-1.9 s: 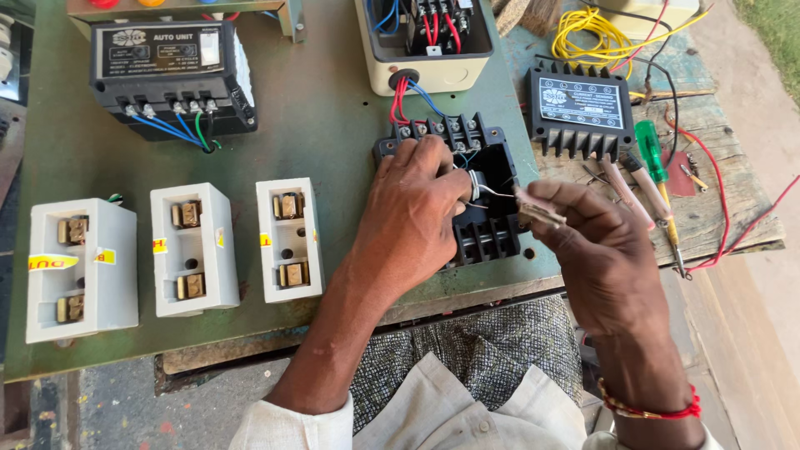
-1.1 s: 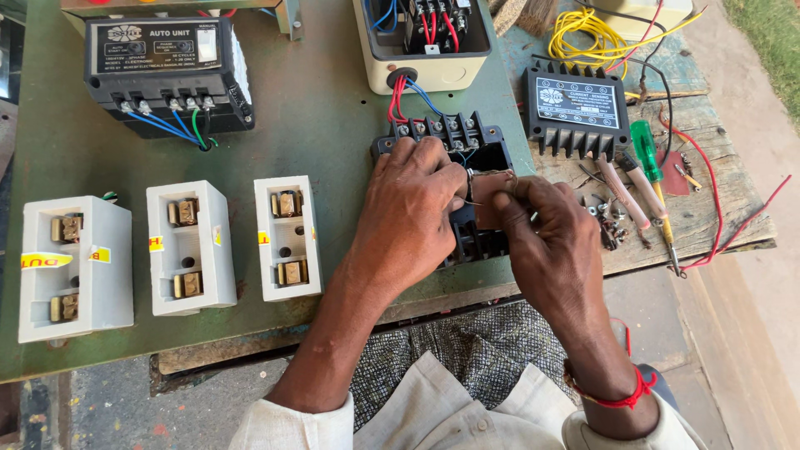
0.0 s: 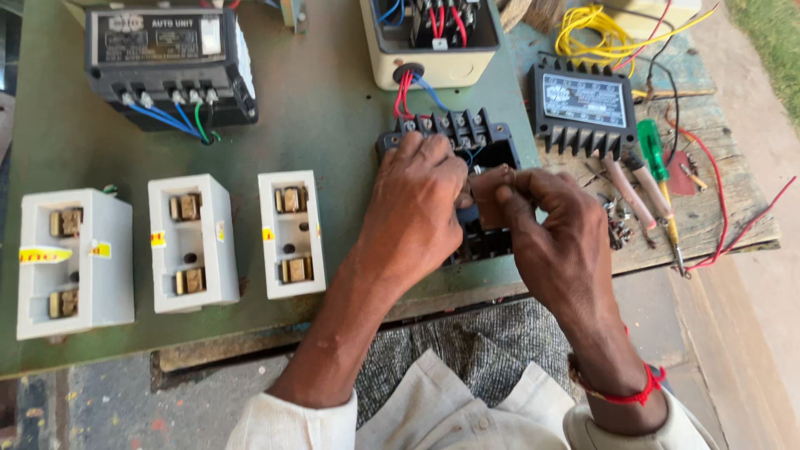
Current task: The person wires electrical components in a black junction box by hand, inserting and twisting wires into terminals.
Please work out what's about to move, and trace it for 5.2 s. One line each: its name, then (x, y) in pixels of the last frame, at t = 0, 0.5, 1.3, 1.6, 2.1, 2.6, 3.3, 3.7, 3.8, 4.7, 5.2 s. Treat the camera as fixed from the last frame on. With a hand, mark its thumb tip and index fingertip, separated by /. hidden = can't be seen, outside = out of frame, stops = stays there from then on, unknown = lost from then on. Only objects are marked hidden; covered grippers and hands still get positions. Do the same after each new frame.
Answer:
folded brown sandpaper piece: (491, 196) (491, 207) (488, 219) (491, 218) (487, 209) (490, 212) (491, 212) (485, 207) (488, 211) (494, 220) (490, 219)
right hand: (503, 190)/(492, 183) (503, 198)/(484, 186) (501, 215)/(485, 199) (498, 213)/(480, 190) (498, 205)/(483, 187) (505, 207)/(487, 191) (502, 208)/(486, 195) (499, 206)/(484, 188) (496, 208)/(482, 189) (509, 222)/(485, 201) (505, 225)/(479, 205)

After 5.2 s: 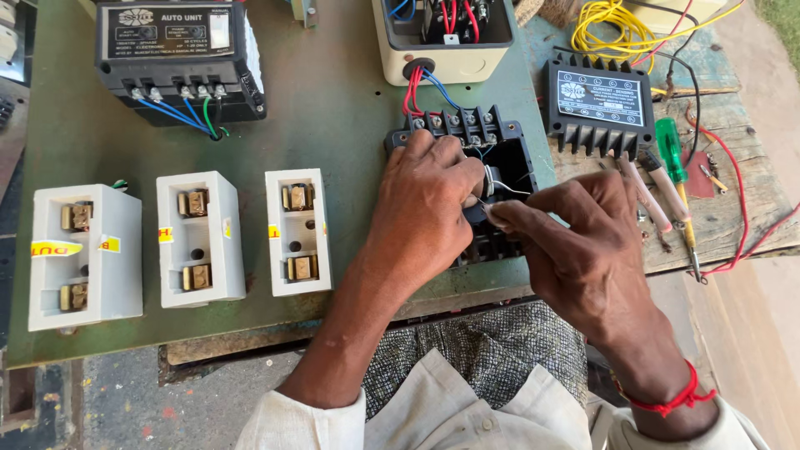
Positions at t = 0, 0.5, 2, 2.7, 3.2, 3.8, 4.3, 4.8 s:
folded brown sandpaper piece: (502, 219) (494, 222) (534, 219) (506, 197) (509, 194) (510, 182) (505, 185) (503, 193)
right hand: (518, 225)/(492, 204) (521, 228)/(487, 210) (545, 223)/(533, 197) (516, 185)/(493, 181) (528, 183)/(506, 182) (526, 168)/(509, 170) (524, 173)/(506, 175) (525, 183)/(504, 180)

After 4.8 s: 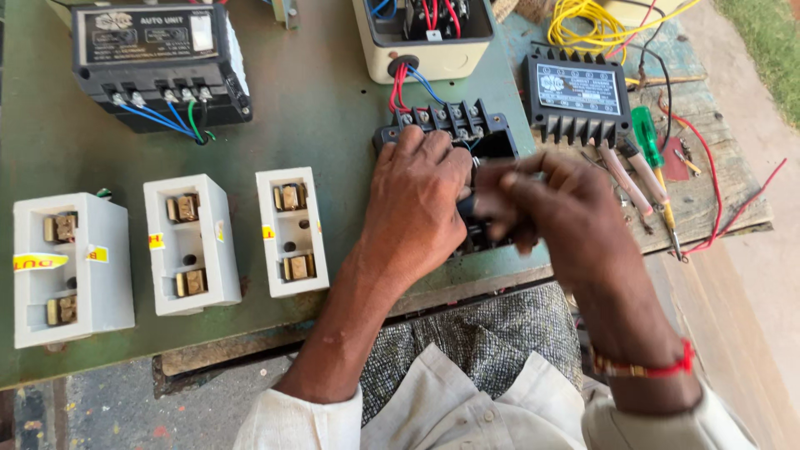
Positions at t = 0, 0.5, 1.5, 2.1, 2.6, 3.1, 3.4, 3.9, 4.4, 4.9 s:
folded brown sandpaper piece: (492, 189) (495, 204) (535, 186) (507, 169) (484, 193) (482, 198) (489, 209) (492, 206) (496, 213) (493, 215)
right hand: (513, 178)/(493, 177) (509, 192)/(491, 190) (552, 188)/(544, 181) (501, 200)/(501, 182) (489, 199)/(485, 179) (497, 199)/(492, 179) (479, 210)/(490, 187) (497, 200)/(491, 186) (500, 209)/(493, 196) (496, 210)/(493, 196)

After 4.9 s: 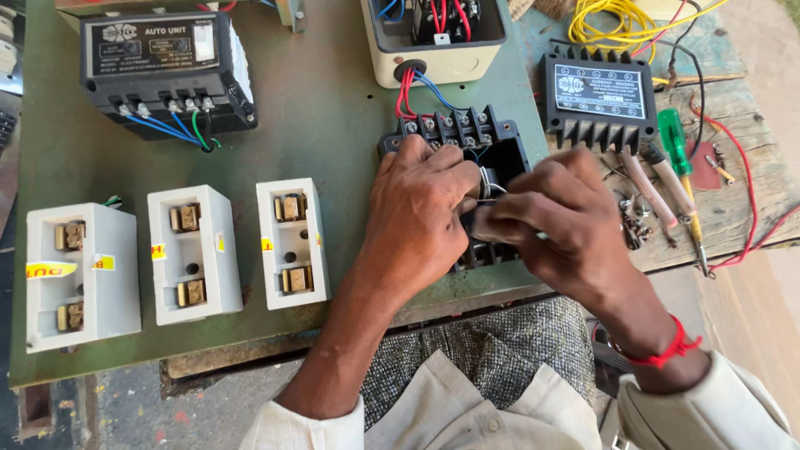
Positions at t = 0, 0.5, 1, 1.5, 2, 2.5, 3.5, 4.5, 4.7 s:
folded brown sandpaper piece: (496, 226) (500, 217) (510, 230) (486, 230) (512, 185) (498, 187) (505, 203) (501, 212) (507, 193)
right hand: (501, 220)/(496, 208) (500, 214)/(502, 209) (501, 224)/(505, 218) (495, 226)/(489, 215) (494, 193)/(510, 182) (476, 202)/(489, 186) (487, 208)/(502, 198) (487, 218)/(508, 205) (493, 204)/(515, 190)

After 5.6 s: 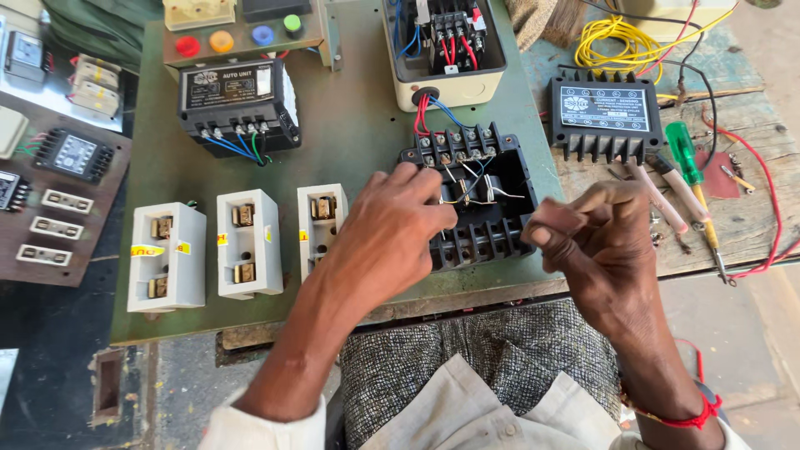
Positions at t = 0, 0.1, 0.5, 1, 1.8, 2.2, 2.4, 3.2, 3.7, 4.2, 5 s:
folded brown sandpaper piece: (555, 222) (555, 221) (550, 228) (515, 222) (464, 227) (459, 226) (466, 229) (469, 231) (463, 236) (459, 232) (466, 227)
left hand: (421, 234)/(447, 228) (421, 231)/(447, 224) (431, 221)/(444, 220) (442, 214)/(456, 202) (436, 213)/(442, 203) (439, 216)/(442, 201) (437, 211)/(442, 200) (445, 209)/(445, 203) stops
right hand: (536, 228)/(584, 212) (540, 239)/(592, 200) (541, 242)/(543, 218) (520, 217)/(522, 184) (464, 215)/(461, 199) (462, 267)/(454, 201) (482, 256)/(462, 203) (493, 232)/(458, 203) (475, 232)/(448, 210) (486, 239)/(447, 209) (485, 230)/(454, 204)

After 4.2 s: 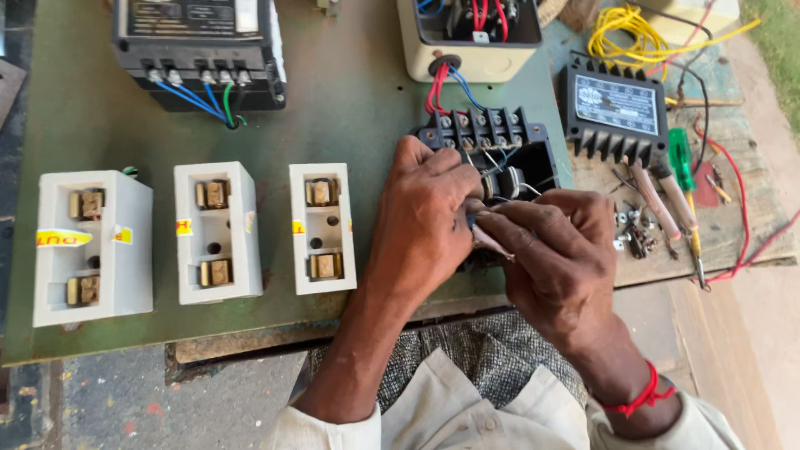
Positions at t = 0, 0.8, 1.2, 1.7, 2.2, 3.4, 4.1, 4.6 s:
folded brown sandpaper piece: (491, 239) (495, 231) (504, 232) (514, 223) (512, 206) (500, 213) (507, 202) (508, 199)
right hand: (517, 247)/(485, 212) (512, 235)/(488, 206) (517, 236)/(499, 210) (507, 220)/(503, 200) (498, 213)/(498, 194) (510, 200)/(498, 191) (510, 195)/(500, 190) (505, 194)/(498, 183)

